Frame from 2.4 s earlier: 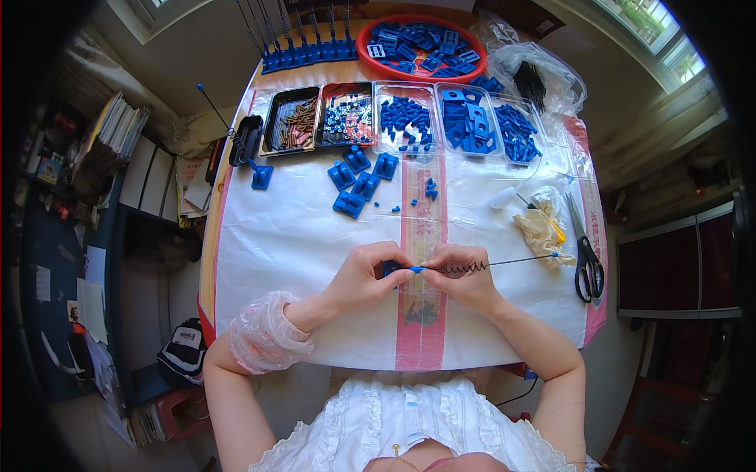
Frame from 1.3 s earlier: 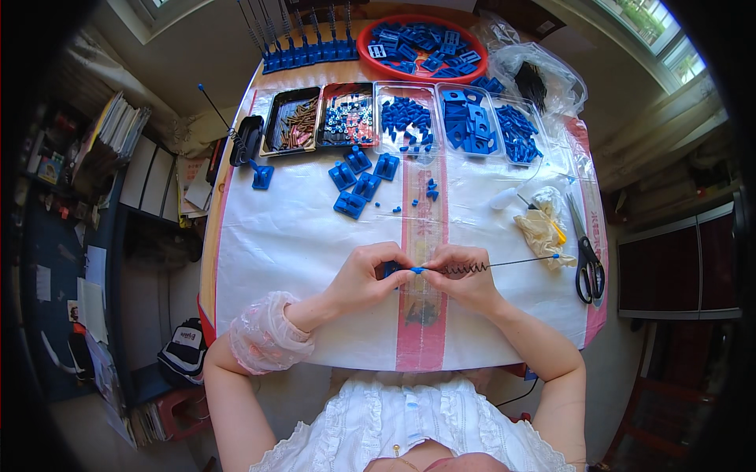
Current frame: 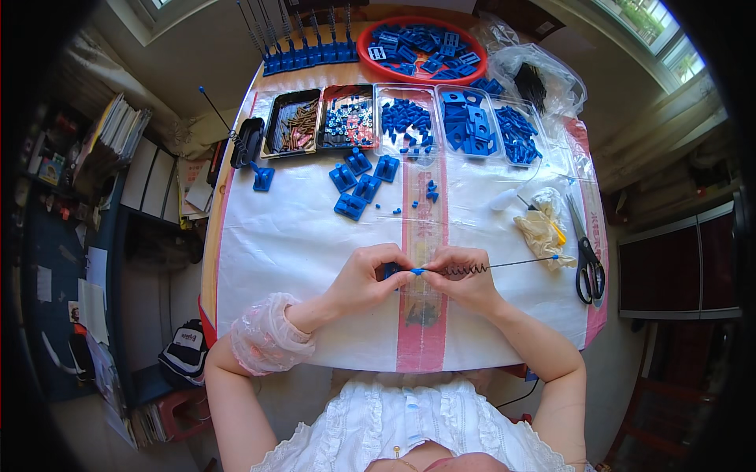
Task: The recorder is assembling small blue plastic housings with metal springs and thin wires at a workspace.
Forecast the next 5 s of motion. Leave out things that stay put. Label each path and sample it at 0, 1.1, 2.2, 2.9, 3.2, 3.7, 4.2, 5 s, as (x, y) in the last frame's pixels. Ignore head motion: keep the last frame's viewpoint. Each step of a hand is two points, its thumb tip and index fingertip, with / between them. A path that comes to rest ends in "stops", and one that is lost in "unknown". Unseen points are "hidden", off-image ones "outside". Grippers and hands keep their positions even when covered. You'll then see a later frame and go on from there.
left hand: (408, 277)/(410, 272) (409, 277)/(411, 272) (409, 277)/(410, 271) (409, 276)/(410, 271) (409, 276)/(411, 269) (407, 267)/(411, 254) (408, 270)/(412, 260) (410, 275)/(410, 267)
right hand: (425, 277)/(428, 273) (425, 277)/(428, 272) (425, 277)/(427, 271) (426, 276)/(427, 272) (427, 275)/(428, 271) (430, 272)/(427, 263) (429, 269)/(424, 257) (427, 277)/(425, 271)

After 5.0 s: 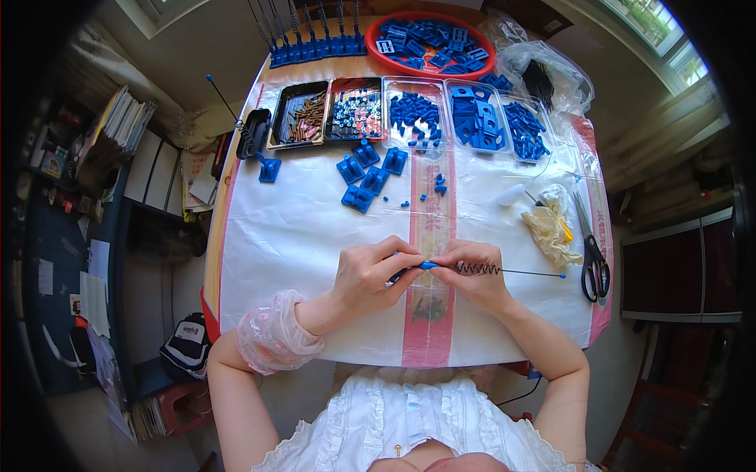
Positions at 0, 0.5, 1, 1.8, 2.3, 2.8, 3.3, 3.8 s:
coiled black wire antenna with blue plastic base: (467, 268) (467, 268) (465, 291) (467, 288) (468, 275) (471, 254) (471, 248) (469, 257)

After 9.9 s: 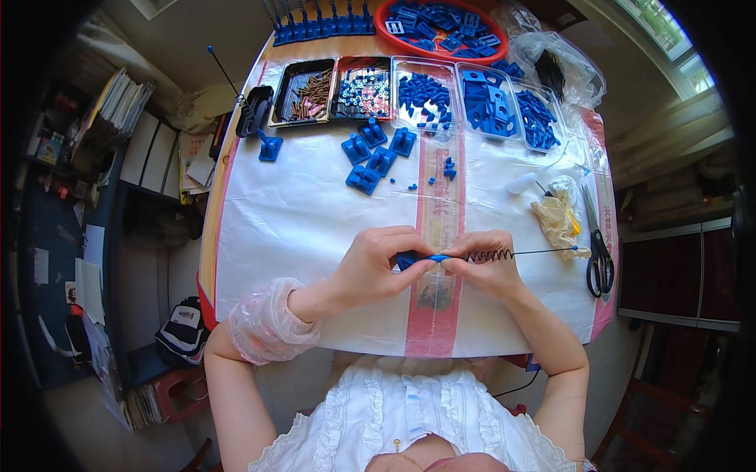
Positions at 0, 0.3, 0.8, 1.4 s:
coiled black wire antenna with blue plastic base: (477, 256) (477, 256) (477, 258) (466, 224)
left hand: (428, 264)/(431, 256) (424, 260)/(434, 251) (429, 267)/(431, 267) (416, 242)/(417, 240)
right hand: (445, 263)/(444, 256) (445, 262)/(443, 254) (444, 267)/(444, 259) (533, 198)/(520, 178)

